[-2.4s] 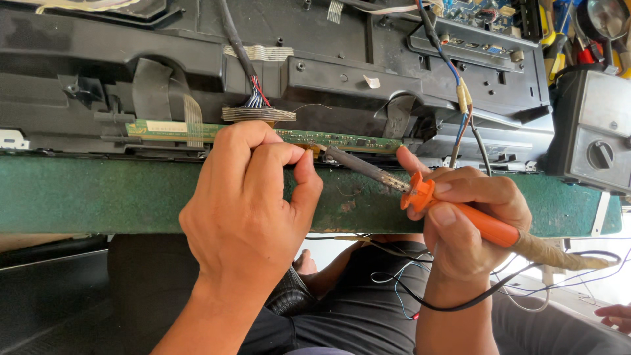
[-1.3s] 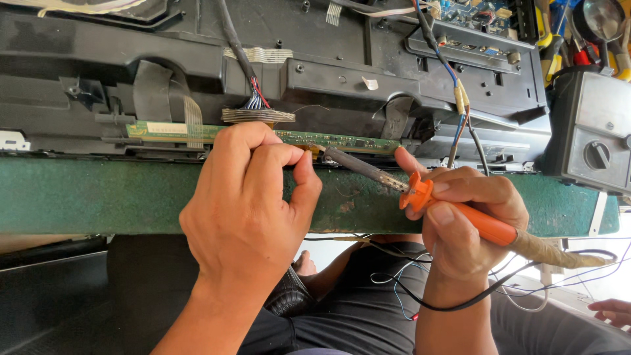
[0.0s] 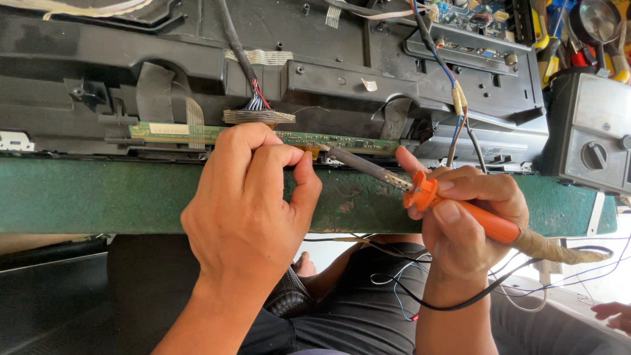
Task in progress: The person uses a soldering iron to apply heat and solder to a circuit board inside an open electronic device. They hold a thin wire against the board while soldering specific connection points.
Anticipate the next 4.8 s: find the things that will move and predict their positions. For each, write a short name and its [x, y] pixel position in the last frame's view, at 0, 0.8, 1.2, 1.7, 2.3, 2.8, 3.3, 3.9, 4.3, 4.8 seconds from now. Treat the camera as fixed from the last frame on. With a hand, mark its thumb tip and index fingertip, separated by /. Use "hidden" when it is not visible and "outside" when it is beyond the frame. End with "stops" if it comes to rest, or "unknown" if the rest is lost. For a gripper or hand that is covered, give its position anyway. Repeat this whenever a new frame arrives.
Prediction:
orange-handled soldering iron: [425, 193] [425, 194] [426, 193] [439, 193] [453, 197] [462, 193] [466, 194] [466, 195] [467, 192] [474, 177]
thin bare wire: [310, 149] [314, 153] [316, 156] [296, 169] hidden hidden hidden [320, 131] [321, 145] [323, 161]
left hand: [287, 149]/[288, 164] [293, 149]/[292, 163] [295, 149]/[293, 164] [242, 163]/[248, 155] [297, 170]/[278, 162] [305, 162]/[286, 143] [278, 120]/[277, 121] [286, 126]/[289, 128] [289, 149]/[284, 149] [309, 163]/[304, 167]
right hand: [446, 204]/[449, 196] [445, 203]/[449, 197] [446, 204]/[449, 195] [463, 199]/[462, 193] [475, 202]/[466, 185] [488, 198]/[473, 180] [499, 201]/[482, 184] [493, 201]/[487, 199] [494, 203]/[491, 196] [472, 243]/[464, 216]

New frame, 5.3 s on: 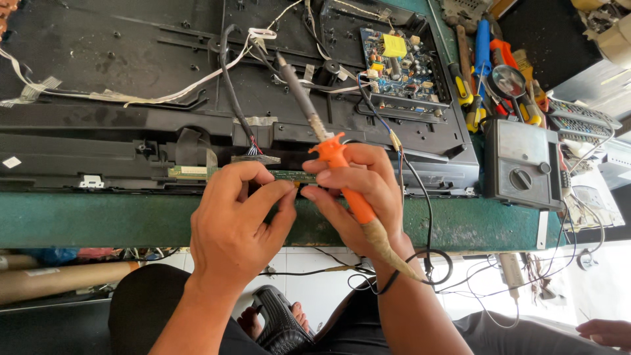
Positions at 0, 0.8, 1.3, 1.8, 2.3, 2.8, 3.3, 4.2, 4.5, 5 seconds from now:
orange-handled soldering iron: [332, 151] [346, 143] [342, 142] [337, 150] [332, 150] [352, 141] [356, 138] stops
thin bare wire: [298, 184] [281, 192] [288, 190] [295, 187] [303, 184] [272, 195] [265, 190] [258, 194] stops
left hand: [281, 187]/[287, 187] [262, 196]/[241, 192] [287, 196]/[277, 185] [283, 198]/[273, 184] [292, 186]/[292, 182] [245, 164]/[247, 164] [242, 167]/[243, 169] [223, 161]/[225, 162] [223, 163]/[226, 164] [232, 176]/[233, 176]
right hand: [307, 192]/[326, 182] [320, 172]/[342, 170] [317, 172]/[337, 167] [314, 178]/[330, 171] [312, 184]/[325, 176] [325, 170]/[345, 164] [323, 167]/[350, 160] [332, 163]/[359, 159] stops

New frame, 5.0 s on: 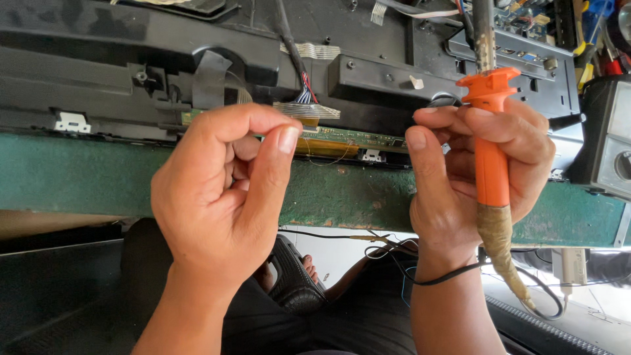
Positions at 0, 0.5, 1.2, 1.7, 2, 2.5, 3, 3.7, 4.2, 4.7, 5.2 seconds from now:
orange-handled soldering iron: [488, 91] [489, 89] [499, 93] [502, 97] [476, 110] [436, 109] [425, 106] [422, 105] [465, 100] [510, 126] [492, 189]
thin bare wire: [317, 162] [324, 158] [359, 154] [366, 151] [369, 151] [370, 152] [374, 149] [373, 150] [370, 149] [366, 148] [365, 142]
left hand: [282, 132]/[282, 131] [281, 128]/[279, 127] [337, 137]/[335, 139] [347, 141]/[346, 150] [345, 142]/[349, 152] [345, 140]/[352, 151] [352, 142]/[357, 147] [348, 145]/[356, 150] [340, 144]/[349, 155] [341, 146]/[342, 156] [344, 143]/[341, 157]
right hand: [420, 122]/[482, 122] [419, 123]/[479, 123] [432, 125]/[487, 127] [432, 133]/[492, 132] [408, 152]/[470, 149] [378, 151]/[425, 148] [386, 144]/[418, 147] [385, 145]/[415, 144] [415, 145]/[453, 144] [509, 180]/[510, 154] [514, 211]/[526, 195]

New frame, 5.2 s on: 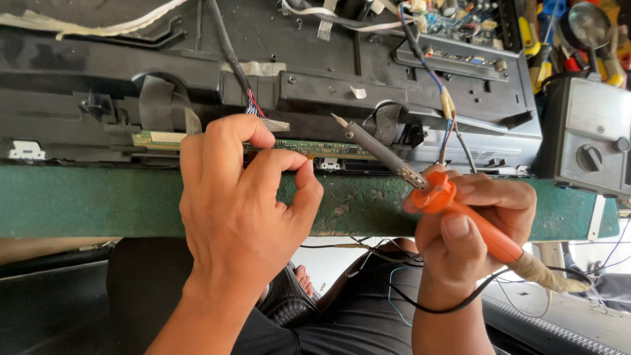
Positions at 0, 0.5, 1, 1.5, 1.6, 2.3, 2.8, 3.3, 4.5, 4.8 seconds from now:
orange-handled soldering iron: [438, 194] [429, 206] [427, 209] [424, 194] [420, 196] [421, 202] [417, 202] [413, 201] [410, 197] [410, 197]
right hand: [457, 215]/[471, 198] [450, 222]/[463, 211] [458, 222]/[459, 210] [446, 208]/[452, 199] [442, 209]/[451, 200] [443, 210]/[452, 205] [441, 212]/[447, 205] [434, 207]/[439, 203] [432, 203]/[436, 199] [432, 203]/[437, 198]

